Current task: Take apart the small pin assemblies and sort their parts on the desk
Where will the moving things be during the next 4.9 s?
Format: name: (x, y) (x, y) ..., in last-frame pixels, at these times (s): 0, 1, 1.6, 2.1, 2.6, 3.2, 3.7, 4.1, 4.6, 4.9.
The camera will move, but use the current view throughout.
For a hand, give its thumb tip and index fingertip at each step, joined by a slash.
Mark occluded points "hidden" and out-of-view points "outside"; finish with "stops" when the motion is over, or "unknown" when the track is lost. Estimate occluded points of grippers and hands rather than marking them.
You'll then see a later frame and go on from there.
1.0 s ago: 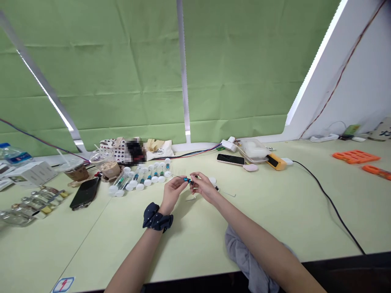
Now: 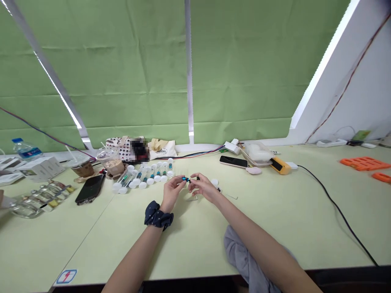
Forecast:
blue metal pin assembly: (186, 179) (188, 180) (188, 180) (187, 179) (187, 179) (185, 179) (187, 182) (188, 185) (187, 191) (188, 190)
left hand: (186, 181)/(186, 177) (188, 183)/(188, 180) (187, 182)/(187, 179) (187, 182)/(187, 178) (186, 181)/(186, 177) (186, 182)/(186, 178) (188, 184)/(187, 181) (188, 190)/(189, 185) unknown
right hand: (192, 179)/(192, 177) (192, 182)/(194, 179) (191, 181)/(192, 180) (195, 175)/(189, 182) (192, 179)/(189, 184) (191, 181)/(190, 179) (192, 178)/(193, 181) (192, 179)/(192, 183) (189, 184)/(190, 190) unknown

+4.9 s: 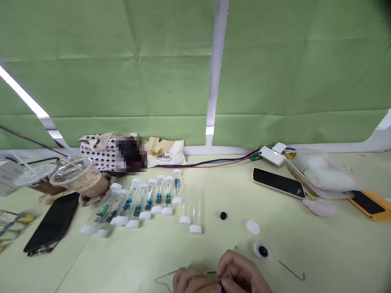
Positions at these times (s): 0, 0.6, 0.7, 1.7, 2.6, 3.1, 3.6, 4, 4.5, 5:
blue metal pin assembly: (219, 292) (220, 286) (222, 283) outside (251, 292) (263, 266) (249, 282) (255, 279) (257, 284) (239, 277)
clear plastic tube with white base: (197, 212) (197, 212) (197, 212) (197, 212) (197, 215) (198, 216) (203, 232) (206, 236) (208, 241) (211, 243)

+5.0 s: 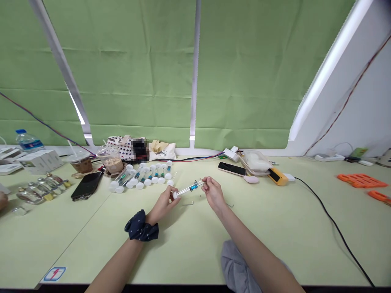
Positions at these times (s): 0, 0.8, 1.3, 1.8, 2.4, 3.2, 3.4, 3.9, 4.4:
blue metal pin assembly: (194, 187) (172, 179) (178, 186) (183, 194) (182, 188) (183, 190) stops
clear plastic tube with white base: (186, 190) (170, 180) (179, 185) (184, 193) (182, 187) (184, 187) (186, 188) stops
white tube cap: (212, 188) (212, 188) hidden hidden hidden (203, 180) (201, 180) (202, 183) (201, 185)
small metal hex key: (188, 204) (186, 205) (204, 178) (195, 187) (189, 182) hidden hidden hidden hidden
left hand: (180, 197)/(178, 194) (168, 188)/(165, 184) (172, 193)/(169, 188) (177, 199)/(174, 195) (176, 196)/(174, 191) (177, 196)/(176, 192) (178, 197)/(177, 193) (177, 195)/(178, 191) (175, 189)/(180, 193)
right hand: (208, 177)/(205, 181) (189, 206)/(190, 206) (206, 179)/(205, 181) (198, 185)/(201, 183) (210, 181)/(211, 179) (206, 178)/(201, 175) (202, 183)/(199, 178) (201, 186)/(197, 180) (201, 188)/(197, 181)

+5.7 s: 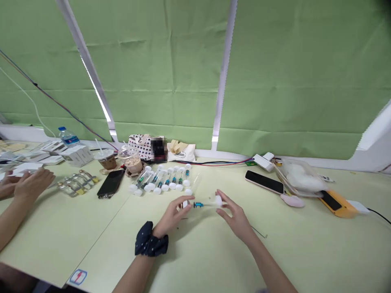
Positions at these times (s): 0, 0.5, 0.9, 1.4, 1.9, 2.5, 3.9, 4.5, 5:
small black round knob: (219, 195) (219, 195) (219, 195) (219, 195) (213, 200) (206, 220) (208, 217) stops
thin bent wire pin: hidden (182, 221) (182, 221) (182, 221) (184, 219) (210, 208) (214, 213) stops
left hand: (190, 204)/(194, 198) (170, 182)/(168, 177) (173, 185)/(172, 177) (185, 202)/(184, 195) (185, 219)/(184, 219) (207, 205)/(209, 201) (214, 224)/(211, 217) (214, 223)/(211, 215) (214, 221)/(214, 214)
right hand: (221, 208)/(219, 191) (233, 200)/(232, 196) (236, 197)/(232, 195) (228, 202)/(226, 190) (212, 212)/(209, 201) (214, 212)/(212, 204) (219, 207)/(216, 209) stops

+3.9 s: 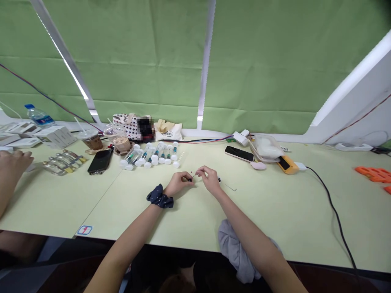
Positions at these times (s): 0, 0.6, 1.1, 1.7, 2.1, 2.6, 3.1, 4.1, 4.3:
small black round knob: (190, 180) (189, 179) (191, 179) (193, 181) (190, 174) (190, 173) (195, 175) (201, 178) (202, 178)
thin bent wire pin: (194, 176) (195, 176) (196, 175) (195, 175) (189, 165) (189, 165) (194, 167) (200, 169) (201, 170)
small metal hex key: (231, 188) (231, 188) (231, 188) (231, 188) (231, 188) (231, 188) (222, 184) (205, 176) (205, 176)
left hand: (195, 184)/(193, 180) (195, 183)/(193, 179) (195, 182)/(195, 178) (195, 179)/(196, 178) (191, 171)/(193, 170) (191, 174)/(193, 169) (196, 177)/(197, 173) (203, 180)/(205, 179) (203, 180)/(205, 179)
right hand: (199, 171)/(197, 174) (201, 169)/(200, 172) (201, 170)/(198, 173) (201, 169)/(196, 164) (208, 177)/(207, 177) (222, 174)/(221, 174) (231, 188)/(229, 183) (209, 175)/(206, 177) (209, 176)/(206, 177)

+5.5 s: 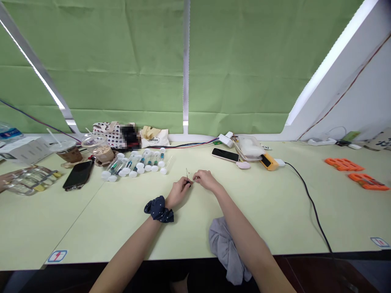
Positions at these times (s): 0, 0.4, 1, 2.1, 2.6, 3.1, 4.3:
right hand: (197, 180)/(194, 181) (197, 181)/(194, 182) (196, 181)/(192, 183) (192, 181)/(189, 181) (189, 181)/(186, 181) (188, 181)/(186, 181) (188, 177)/(186, 180)

